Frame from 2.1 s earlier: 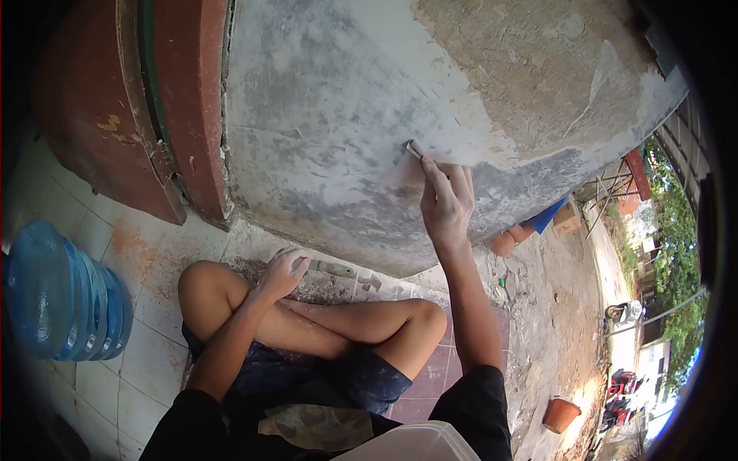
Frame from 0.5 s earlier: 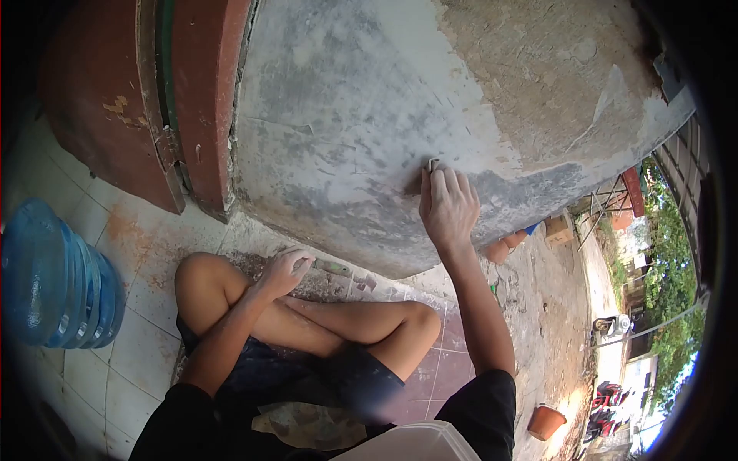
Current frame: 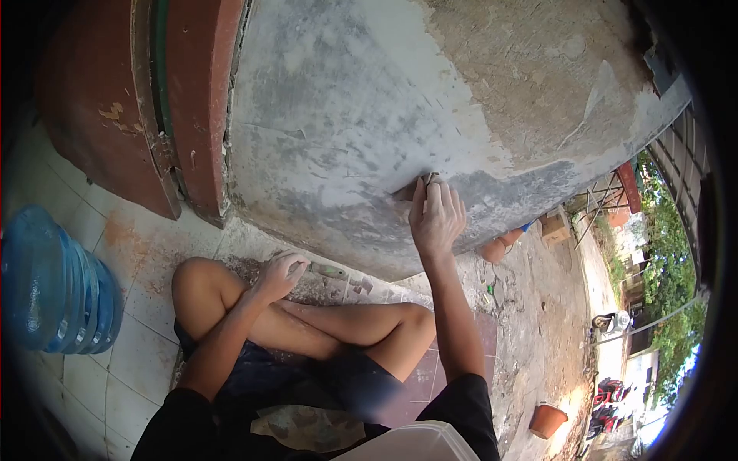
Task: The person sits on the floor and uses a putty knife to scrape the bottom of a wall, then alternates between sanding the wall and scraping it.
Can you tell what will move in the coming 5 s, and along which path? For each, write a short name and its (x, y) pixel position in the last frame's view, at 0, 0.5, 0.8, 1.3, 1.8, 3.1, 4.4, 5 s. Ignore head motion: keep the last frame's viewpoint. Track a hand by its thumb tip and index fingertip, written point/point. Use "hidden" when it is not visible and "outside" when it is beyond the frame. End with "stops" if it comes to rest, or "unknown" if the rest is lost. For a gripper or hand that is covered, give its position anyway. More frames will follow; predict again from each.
folded piece of sandpaper: (420, 187) (410, 188) (410, 190) (410, 188) (407, 187) (390, 192) (317, 268) (304, 270)
left hand: (304, 264)/(305, 263) (305, 266)/(306, 264) (305, 266)/(305, 264) (307, 269)/(307, 266) (306, 267)/(307, 265) (303, 271)/(310, 269) (305, 286)/(303, 283) (306, 283)/(299, 270)
right hand: (416, 182)/(422, 195) (405, 184)/(409, 191) (411, 187)/(414, 196) (410, 186)/(413, 196) (409, 185)/(411, 194) (396, 190)/(398, 201) (321, 263)/(322, 276) (307, 265)/(311, 278)

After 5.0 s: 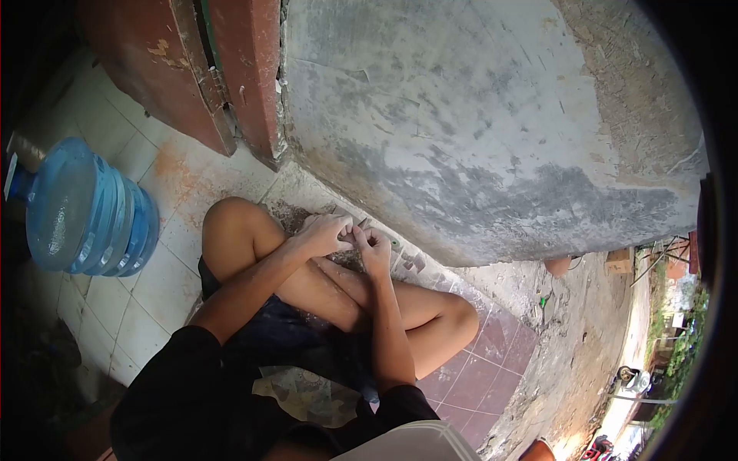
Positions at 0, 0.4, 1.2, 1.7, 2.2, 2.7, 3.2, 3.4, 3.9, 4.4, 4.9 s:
folded piece of sandpaper: (353, 233) (355, 229) (361, 226) (360, 226) (357, 224) (352, 221) (351, 220) (352, 221) (354, 228) (363, 161) (431, 8)
left hand: (351, 247)/(346, 232) (349, 238)/(343, 231) (351, 230)/(353, 224) (346, 226)/(350, 217) (341, 219)/(346, 209) (340, 231)/(351, 226) (345, 233)/(360, 221) (346, 236)/(361, 220) (355, 248)/(361, 217) (368, 182)/(377, 149) (464, 60)/outside
right hand: (357, 228)/(358, 242) (357, 228)/(357, 241) (364, 230)/(364, 231) (367, 233)/(363, 235) (365, 233)/(358, 231) (356, 238)/(350, 231) (360, 234)/(354, 221) (361, 234)/(355, 221) (364, 233)/(354, 224) (375, 225)/(363, 219) (378, 224)/(368, 218)

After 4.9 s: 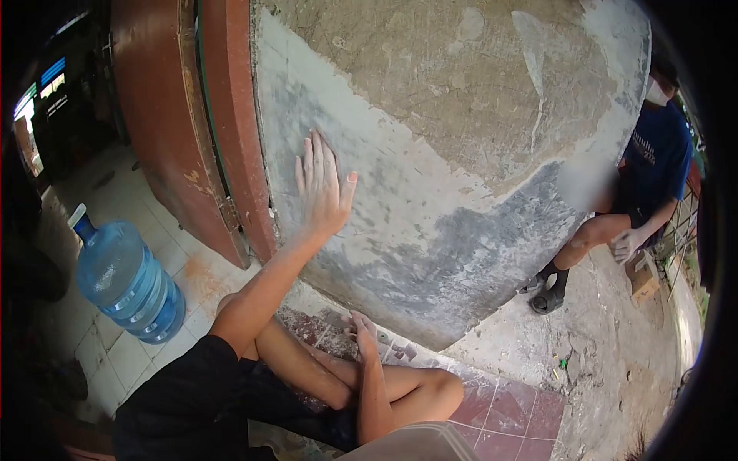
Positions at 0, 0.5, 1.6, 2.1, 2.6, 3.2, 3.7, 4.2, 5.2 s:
folded piece of sandpaper: (323, 148) (310, 75) (296, 69) (299, 64) (292, 64) (335, 128) (303, 94) (321, 155) (348, 253)
left hand: (350, 172)/(321, 137) (347, 87)/(302, 57) (351, 82)/(292, 58) (350, 65)/(290, 54) (341, 61)/(285, 55) (385, 147)/(332, 114) (351, 100)/(299, 86) (364, 168)/(320, 145) (376, 255)/(340, 239)
right hand: (355, 313)/(349, 311) (351, 308)/(343, 309) (342, 316)/(337, 320) (342, 317)/(333, 326) (343, 317)/(336, 324) (341, 314)/(334, 322) (348, 312)/(341, 320) (349, 316)/(341, 324) (362, 310)/(350, 317)

